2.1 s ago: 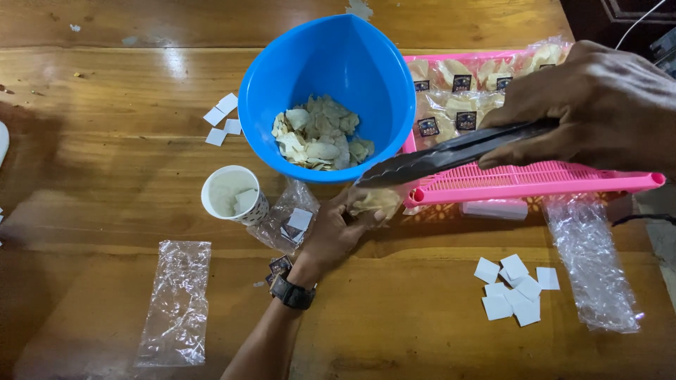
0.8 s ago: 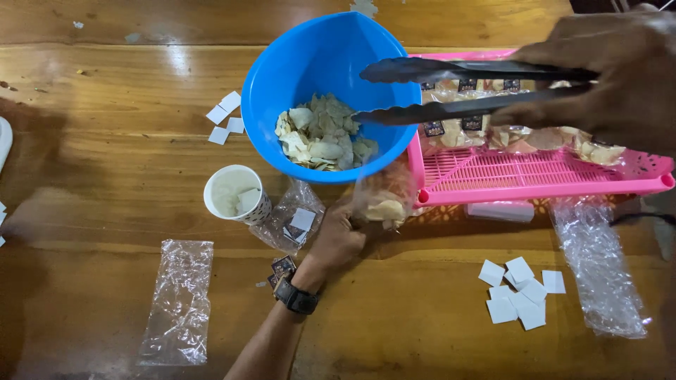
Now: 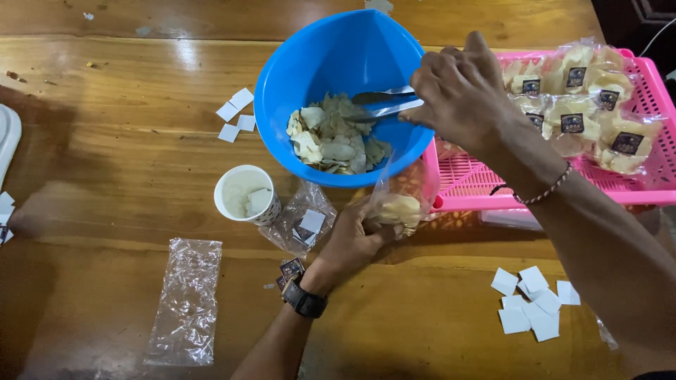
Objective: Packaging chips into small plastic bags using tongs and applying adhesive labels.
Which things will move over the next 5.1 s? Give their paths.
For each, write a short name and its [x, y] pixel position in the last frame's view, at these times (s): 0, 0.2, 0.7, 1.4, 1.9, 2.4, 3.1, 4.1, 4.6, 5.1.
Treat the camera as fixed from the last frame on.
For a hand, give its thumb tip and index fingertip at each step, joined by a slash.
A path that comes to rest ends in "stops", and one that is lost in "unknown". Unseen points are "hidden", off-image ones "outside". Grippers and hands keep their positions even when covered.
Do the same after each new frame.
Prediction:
metal tongs: [399, 101] [401, 102] [400, 103] [471, 84] [554, 129] [501, 161] [500, 86] [375, 109] [455, 90] [535, 137]
large pale chip: hidden hidden hidden [375, 91] [406, 143] hidden hidden hidden hidden hidden
small pale chip: hidden hidden hidden hidden hidden hidden hidden hidden [356, 92] [399, 148]
left hand: [406, 231]/[410, 203] [406, 231]/[411, 206] [404, 229]/[399, 195] [404, 225]/[397, 187] [404, 226]/[396, 188] [404, 230]/[396, 195] [412, 238]/[417, 210] [401, 230]/[404, 203] [401, 227]/[398, 195] [403, 229]/[399, 193]
right hand: [409, 119]/[419, 80] [413, 118]/[422, 85] [407, 107]/[422, 93] [493, 101]/[514, 75] [581, 146]/[577, 132] [547, 180]/[529, 138] [517, 125]/[531, 68] [387, 113]/[399, 98] [486, 114]/[499, 94] [573, 156]/[565, 140]

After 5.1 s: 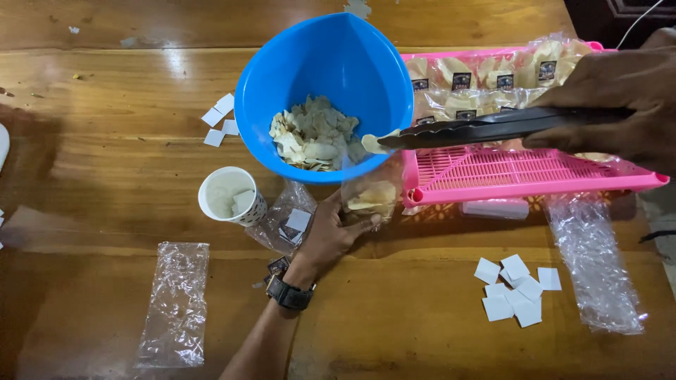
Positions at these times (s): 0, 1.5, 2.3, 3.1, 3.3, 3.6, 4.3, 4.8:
metal tongs: [502, 126] [379, 114] stops
small clear bag of chips: [372, 191] [390, 208] [406, 219] [410, 227] [406, 227] [410, 233] [409, 231] [419, 256]
left hand: [384, 220]/[380, 186] [401, 241]/[402, 214] [412, 257]/[409, 242] [421, 261]/[419, 233] [418, 254]/[420, 235] [421, 257]/[424, 231] [419, 256]/[423, 228] [428, 279]/[431, 272]
right hand: [538, 141]/[531, 127] [430, 194]/[416, 168] [433, 228]/[437, 216] [441, 236]/[444, 225] [443, 240]/[447, 228] [435, 244]/[437, 232] [489, 190]/[487, 192] [428, 216]/[418, 218]

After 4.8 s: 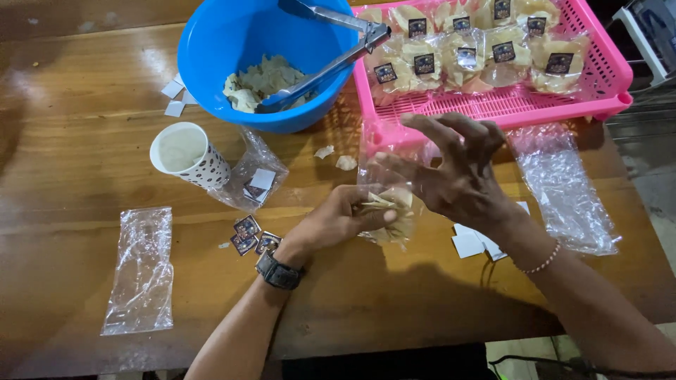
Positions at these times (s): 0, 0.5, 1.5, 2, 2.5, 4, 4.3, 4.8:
small clear bag of chips: [387, 197] [386, 196] [379, 198] [376, 200] [374, 205] [375, 197] stops
black square label sticker: [268, 243] [268, 243] [268, 243] [268, 243] hidden [336, 264] [374, 210] [389, 207]
left hand: [395, 217]/[402, 215] [397, 203]/[376, 157] [386, 193]/[363, 164] [381, 195]/[361, 169] [307, 219]/[300, 199] [338, 282]/[342, 280] [373, 232]/[380, 231] [389, 241]/[393, 213]
right hand: [396, 161]/[381, 158] [400, 186]/[385, 173] [383, 208]/[383, 205] [387, 213]/[402, 185] [391, 211]/[389, 185] [398, 217]/[382, 220] [402, 208]/[391, 222] [401, 212]/[396, 213]

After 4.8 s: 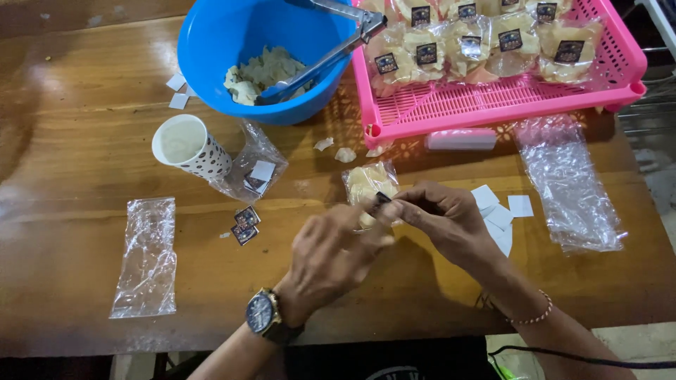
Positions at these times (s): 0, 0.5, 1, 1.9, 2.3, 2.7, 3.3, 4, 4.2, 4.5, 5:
black square label sticker: [381, 202] [377, 210] [381, 208] [378, 204] [379, 204] [381, 208] [379, 235] [408, 204] [381, 200] [373, 194] [374, 190]
left hand: [381, 235]/[384, 207] [373, 213]/[376, 207] [374, 208]/[375, 200] [370, 207]/[370, 198] [371, 208]/[371, 197] [375, 211]/[375, 200] [370, 211]/[387, 213] [437, 259]/[459, 244] [459, 225]/[474, 210] [466, 253]/[468, 248] [381, 223]/[374, 212]
right hand: [395, 206]/[390, 207] [390, 203]/[386, 196] [396, 200]/[393, 193] [392, 198]/[390, 184] [391, 198]/[389, 186] [395, 200]/[394, 193] [386, 230]/[394, 229] [430, 204]/[430, 204] [391, 198]/[395, 197] [384, 193]/[388, 193] [382, 192]/[390, 189]

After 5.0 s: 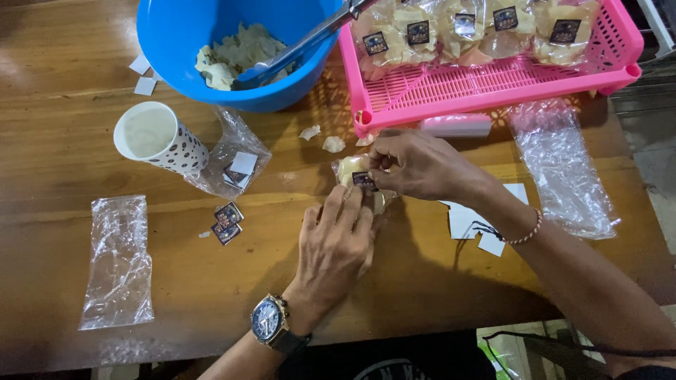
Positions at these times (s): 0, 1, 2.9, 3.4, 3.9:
small clear bag of chips: [362, 182] [366, 185] [553, 50] stops
black square label sticker: [364, 182] [363, 193] [547, 58] stops
left hand: [374, 217]/[366, 205] [347, 182]/[344, 168] unknown
right hand: [373, 183]/[382, 179] [366, 195]/[387, 142] [551, 55]/[566, 56] [617, 68]/[638, 51] [560, 165]/[589, 144]

